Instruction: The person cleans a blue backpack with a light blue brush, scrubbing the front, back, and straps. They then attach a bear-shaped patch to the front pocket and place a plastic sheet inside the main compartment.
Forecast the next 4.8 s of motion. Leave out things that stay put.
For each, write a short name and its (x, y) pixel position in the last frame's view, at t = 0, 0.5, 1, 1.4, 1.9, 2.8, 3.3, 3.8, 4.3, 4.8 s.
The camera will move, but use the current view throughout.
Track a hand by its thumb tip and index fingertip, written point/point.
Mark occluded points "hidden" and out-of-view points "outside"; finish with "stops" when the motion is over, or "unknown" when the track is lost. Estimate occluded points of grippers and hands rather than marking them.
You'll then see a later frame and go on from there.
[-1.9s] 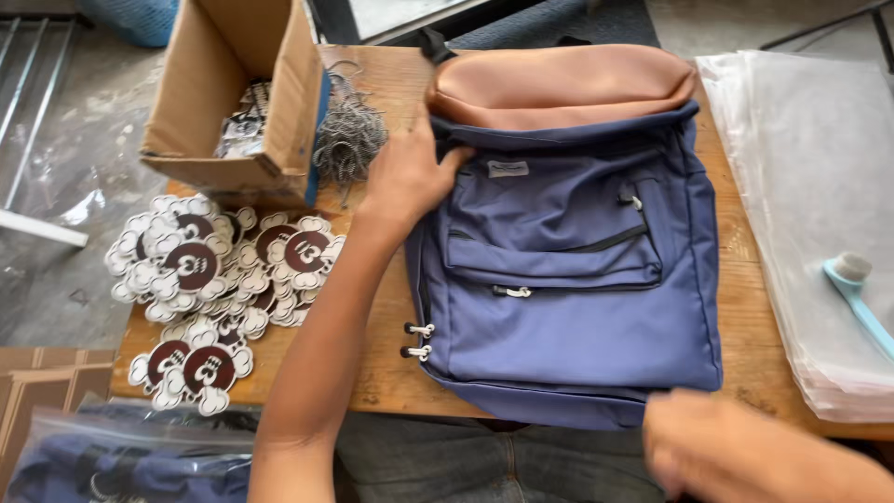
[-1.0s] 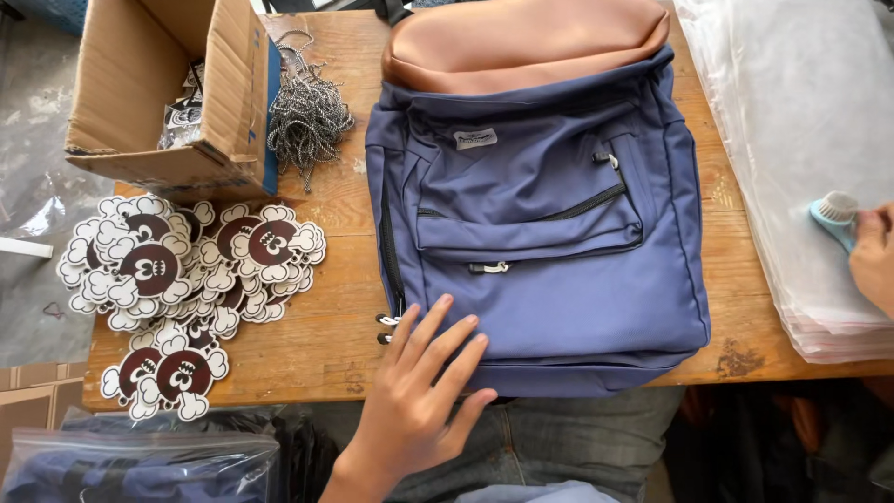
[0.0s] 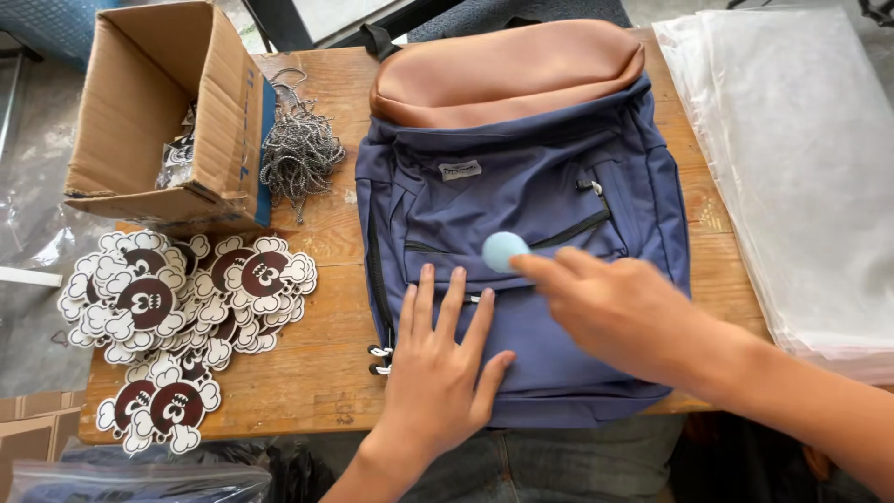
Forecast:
light blue brush: (522, 260) (618, 149) (549, 206) (474, 238) (411, 176) (557, 421) (663, 258) (719, 244) (680, 156) (595, 100)
left hand: (513, 357)/(493, 294) (508, 355)/(487, 290) (506, 356)/(489, 294) (462, 391)/(453, 351) (419, 396)/(416, 353) (433, 354)/(409, 307) (463, 355)/(443, 285) (526, 353)/(456, 267) stops
right hand: (560, 280)/(514, 249) (633, 203)/(610, 180) (584, 204)/(546, 186) (515, 230)/(488, 223) (427, 217)/(412, 207) (594, 411)/(563, 406) (653, 334)/(631, 314) (700, 276)/(678, 251) (666, 159)/(651, 146) (605, 101)/(589, 71)

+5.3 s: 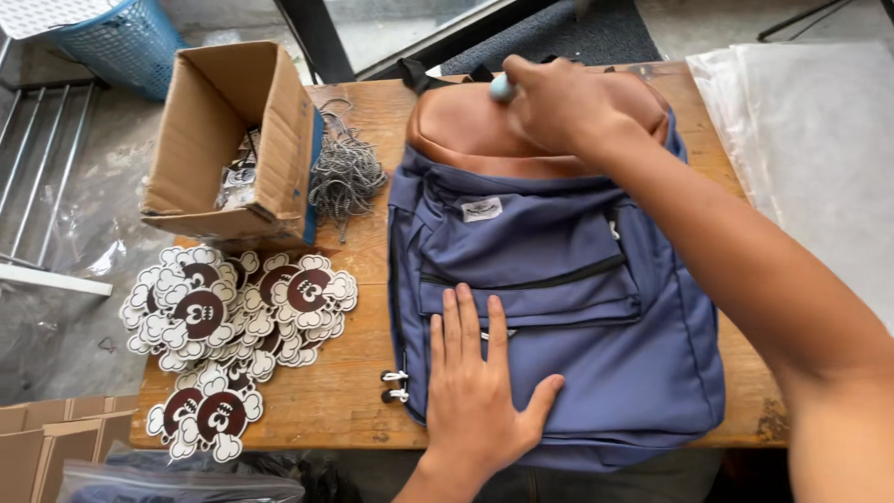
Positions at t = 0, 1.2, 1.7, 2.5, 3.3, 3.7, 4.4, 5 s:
light blue brush: (508, 89) (652, 74) (567, 115) (420, 392) (402, 236) (474, 326) (577, 430) (585, 478)
left hand: (562, 379)/(495, 297) (461, 416)/(429, 376) (464, 413)/(429, 376) (433, 438)/(355, 387) (430, 427)/(434, 389) (420, 425)/(421, 388) (472, 304)/(488, 259) (472, 306)/(486, 267)
right hand: (518, 115)/(508, 102) (636, 133)/(636, 124) (514, 166)/(500, 141) (453, 338)/(439, 338) (430, 221)/(412, 221) (541, 372)/(511, 371) (621, 337)/(604, 315) (628, 435)/(599, 424)

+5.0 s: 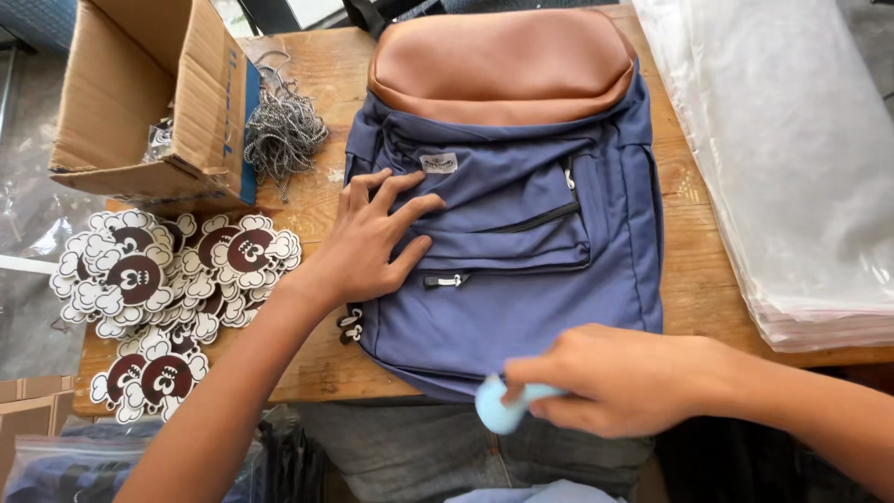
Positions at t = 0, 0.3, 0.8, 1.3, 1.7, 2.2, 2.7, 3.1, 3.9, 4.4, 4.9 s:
blue backpack with brown leather base: (503, 207) (503, 207) (503, 207) (503, 207) (503, 207) (503, 207) (503, 207) (503, 207) (503, 207) (519, 217) (521, 215)
light blue brush: (518, 398) (599, 250) (652, 252) (664, 84) (642, 111) (467, 124) (365, 23) (360, 74) (596, 184) (643, 94) (647, 72)
left hand: (416, 250)/(429, 210) (443, 247)/(429, 213) (456, 239)/(441, 209) (463, 239)/(447, 209) (467, 239)/(465, 199) (412, 202)/(402, 178) (373, 199)/(349, 181) (366, 196)/(342, 180) (379, 203)/(360, 182) (422, 148)/(393, 82) (415, 112)/(376, 65)
right hand: (558, 356)/(532, 349) (599, 376)/(606, 367) (685, 308)/(665, 276) (649, 201)/(642, 171) (677, 78)/(674, 65) (495, 71)/(521, 49) (385, 16)/(380, 4) (376, 50)/(378, 60) (627, 160)/(641, 126) (585, 177)/(650, 136) (631, 113)/(654, 104)

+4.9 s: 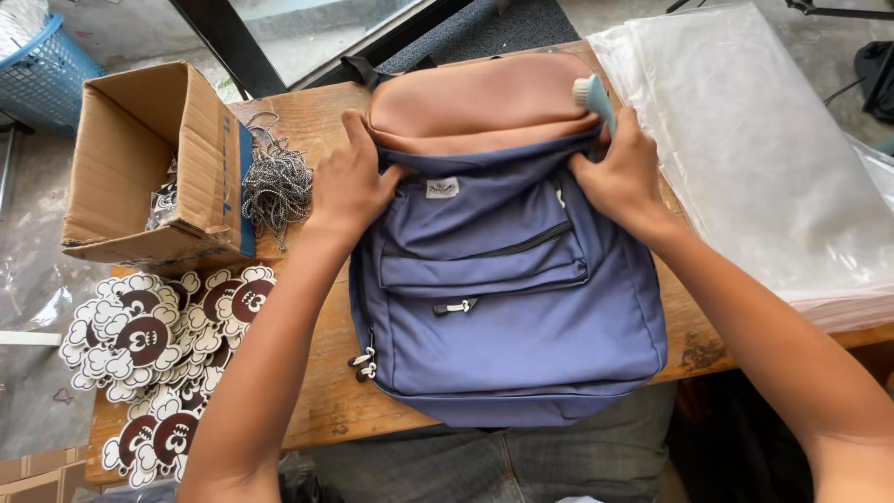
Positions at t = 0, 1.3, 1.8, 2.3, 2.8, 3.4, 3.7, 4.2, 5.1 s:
blue backpack with brown leather base: (503, 240) (501, 232) (498, 232) (494, 233) (499, 236) (501, 236) (502, 241) (494, 245) (488, 252)
light blue brush: (599, 102) (614, 44) (612, 50) (595, 44) (599, 49) (632, 52) (640, 75) (602, 98) (575, 175)
left hand: (395, 157)/(355, 119) (402, 140)/(367, 128) (387, 144)/(370, 140) (386, 152)/(359, 155) (374, 153)/(354, 152) (380, 149)/(351, 143) (387, 155)/(354, 179) (397, 185)/(361, 167) (385, 228)/(359, 180)
right hand: (591, 139)/(610, 129) (579, 114)/(612, 92) (563, 119)/(603, 93) (554, 103)/(590, 80) (565, 125)/(602, 89) (589, 117)/(632, 98) (596, 124)/(636, 110) (578, 140)/(613, 129) (550, 234)/(561, 212)

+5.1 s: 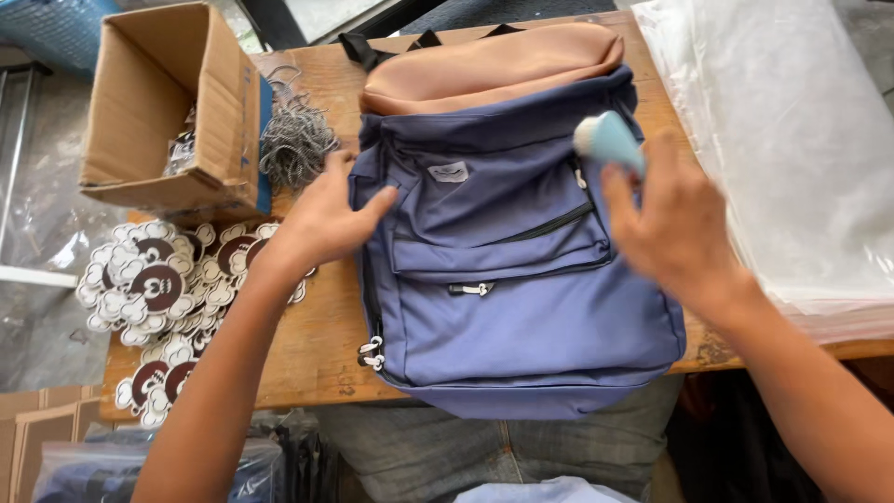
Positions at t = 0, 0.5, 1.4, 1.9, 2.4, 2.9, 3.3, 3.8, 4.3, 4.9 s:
blue backpack with brown leather base: (514, 224) (517, 223) (519, 225) (481, 217) (562, 116) (533, 196) (510, 213) (512, 219) (504, 200) (499, 195)
light blue brush: (617, 147) (401, 249) (410, 229) (444, 53) (613, 105) (706, 134) (653, 124) outside outside outside
left hand: (411, 189)/(386, 137) (377, 156)/(374, 164) (365, 162)/(360, 163) unknown
right hand: (583, 208)/(597, 186) (447, 304)/(421, 286) (438, 324)/(437, 292) (455, 40)/(497, 4) (700, 154)/(698, 83) (646, 200)/(675, 167) (622, 197)/(676, 148) (557, 9)/(604, 33) outside/(402, 15) outside

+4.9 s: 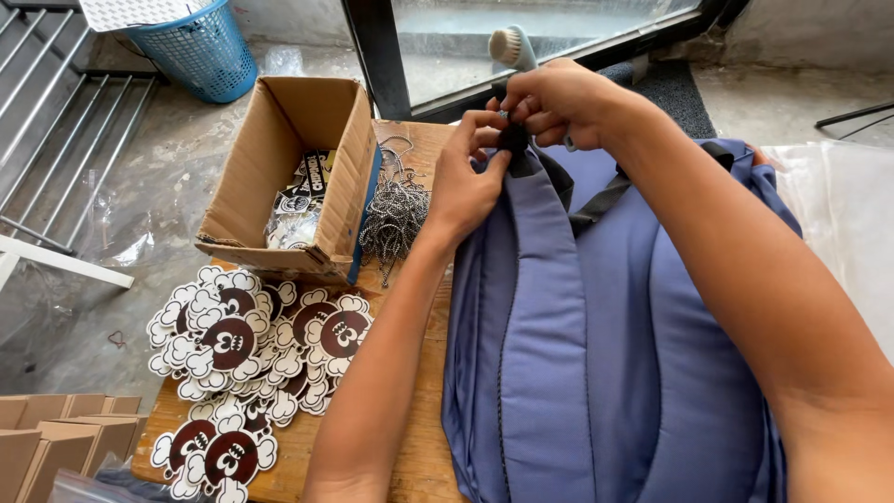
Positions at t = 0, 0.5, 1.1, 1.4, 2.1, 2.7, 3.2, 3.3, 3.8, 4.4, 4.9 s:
blue backpack with brown leather base: (615, 333) (617, 332) (618, 349) (600, 343) (608, 352) (616, 346) (618, 349) (620, 349) (611, 337) stops
light blue brush: (522, 59) (496, 87) (777, 127) (747, 192) (757, 204) (764, 159) (732, 112) (727, 103) (696, 454) (733, 433) (660, 257)
left hand: (510, 155)/(506, 130) (505, 154)/(503, 132) (569, 134)/(561, 108) (679, 194)/(696, 144) (703, 138)/(684, 105) (570, 265)/(531, 209) (548, 265)/(503, 224) (549, 264)/(503, 224) (553, 319)/(535, 233) (554, 324)/(539, 237) (546, 327)/(536, 234)
right hand: (512, 99)/(514, 106) (487, 108)/(523, 115) (739, 139)/(767, 157) (702, 204)/(742, 222) (740, 230)/(756, 229) (733, 170)/(760, 181) unknown

